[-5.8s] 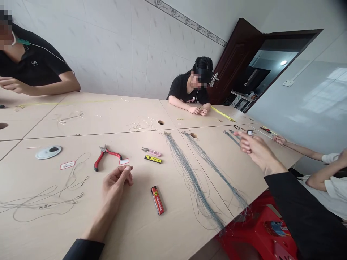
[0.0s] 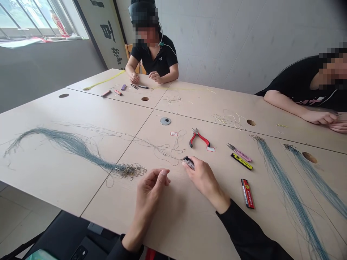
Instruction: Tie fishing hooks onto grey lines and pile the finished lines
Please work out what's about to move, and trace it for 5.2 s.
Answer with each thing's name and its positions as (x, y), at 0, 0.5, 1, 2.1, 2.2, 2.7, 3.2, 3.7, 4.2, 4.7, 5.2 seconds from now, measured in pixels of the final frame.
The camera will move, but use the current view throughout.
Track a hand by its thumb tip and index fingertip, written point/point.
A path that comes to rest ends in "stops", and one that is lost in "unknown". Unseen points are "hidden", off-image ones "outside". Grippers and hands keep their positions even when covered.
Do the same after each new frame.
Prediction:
black and silver lighter: (189, 162) (227, 165) (245, 159) (231, 167) (231, 168) (244, 163) (241, 164) stops
grey fishing line with hook: (171, 157) (182, 158) (229, 161) (225, 166) (225, 166) (231, 164) (228, 162) stops
left hand: (166, 171)/(169, 175) (211, 166)/(213, 169) (223, 161)/(223, 164) (220, 168)/(225, 167) (220, 168)/(226, 167) (224, 165)/(226, 167) (223, 163)/(223, 166) (225, 163)/(223, 166) (227, 162)/(221, 165) (230, 159)/(220, 164) (228, 159)/(220, 163)
right hand: (184, 163)/(186, 167) (217, 164)/(223, 171) (234, 157)/(234, 165) (229, 168)/(229, 170) (229, 167)/(230, 171) (234, 161)/(239, 170) (232, 161)/(228, 164) (230, 161)/(230, 169) (230, 163)/(231, 171) (232, 161)/(229, 168) (229, 163)/(227, 169)

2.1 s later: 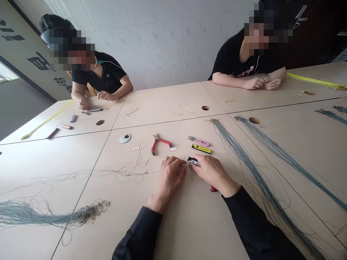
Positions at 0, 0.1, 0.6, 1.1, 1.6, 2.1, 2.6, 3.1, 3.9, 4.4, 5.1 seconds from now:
left hand: (183, 168)/(187, 165) (183, 167)/(187, 164) (183, 165)/(185, 166) (181, 163)/(182, 166) (182, 163)/(182, 165) (182, 162)/(180, 165) (181, 159)/(179, 166) (180, 159)/(178, 164) (181, 160)/(180, 162) (181, 161)/(182, 163) (182, 164)/(181, 167)
right hand: (192, 163)/(193, 165) (192, 162)/(194, 165) (188, 158)/(196, 164) (186, 158)/(187, 162) (184, 160)/(188, 166) (182, 163)/(188, 169) (183, 160)/(186, 166) (182, 162)/(185, 168) (182, 161)/(183, 166) (184, 160)/(191, 166) (184, 161)/(194, 167)

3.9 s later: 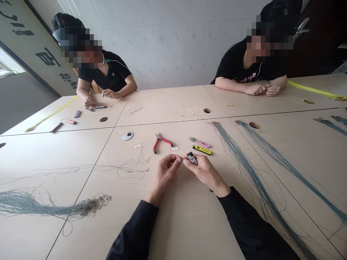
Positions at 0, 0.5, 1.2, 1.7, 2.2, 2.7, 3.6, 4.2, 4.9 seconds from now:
black and silver lighter: (192, 159) (193, 158) (192, 159) (192, 159) (193, 157) (192, 159) (186, 164) (188, 163) (190, 160)
right hand: (183, 160)/(184, 165) (185, 158)/(191, 165) (185, 159)/(194, 166) (184, 160)/(192, 167) (186, 157)/(188, 163) (184, 159)/(190, 166) (185, 155)/(191, 170) (186, 154)/(192, 170) (188, 151)/(189, 165)

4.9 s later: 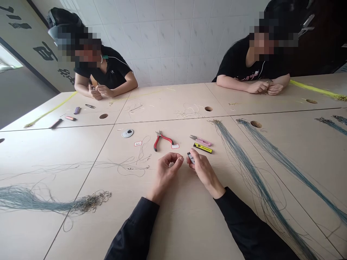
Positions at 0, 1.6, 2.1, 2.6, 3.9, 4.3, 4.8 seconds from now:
black and silver lighter: (191, 158) hidden hidden (237, 117) (154, 154) (153, 155) (154, 150)
grey fishing line with hook: (183, 157) hidden hidden (243, 160) hidden hidden hidden
left hand: (183, 157)/(182, 161) (179, 155)/(180, 156) (174, 154)/(177, 150) (172, 155)/(177, 152) (189, 175)/(181, 177) (189, 174)/(180, 177) (187, 173)/(178, 178)

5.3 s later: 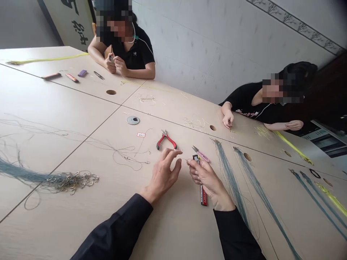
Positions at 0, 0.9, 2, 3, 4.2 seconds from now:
black and silver lighter: (196, 160) (199, 164) (198, 165) (196, 168) (189, 171)
grey fishing line with hook: (182, 159) (187, 162) (187, 163) (185, 164) (186, 166)
left hand: (178, 160)/(182, 154) (185, 162)/(183, 166) (185, 161)/(182, 165) (184, 162)/(181, 166) (184, 165)/(184, 168)
right hand: (186, 158)/(191, 166) (191, 162)/(187, 164) (190, 163)/(187, 168) (188, 164)/(185, 168) (190, 162)/(190, 177)

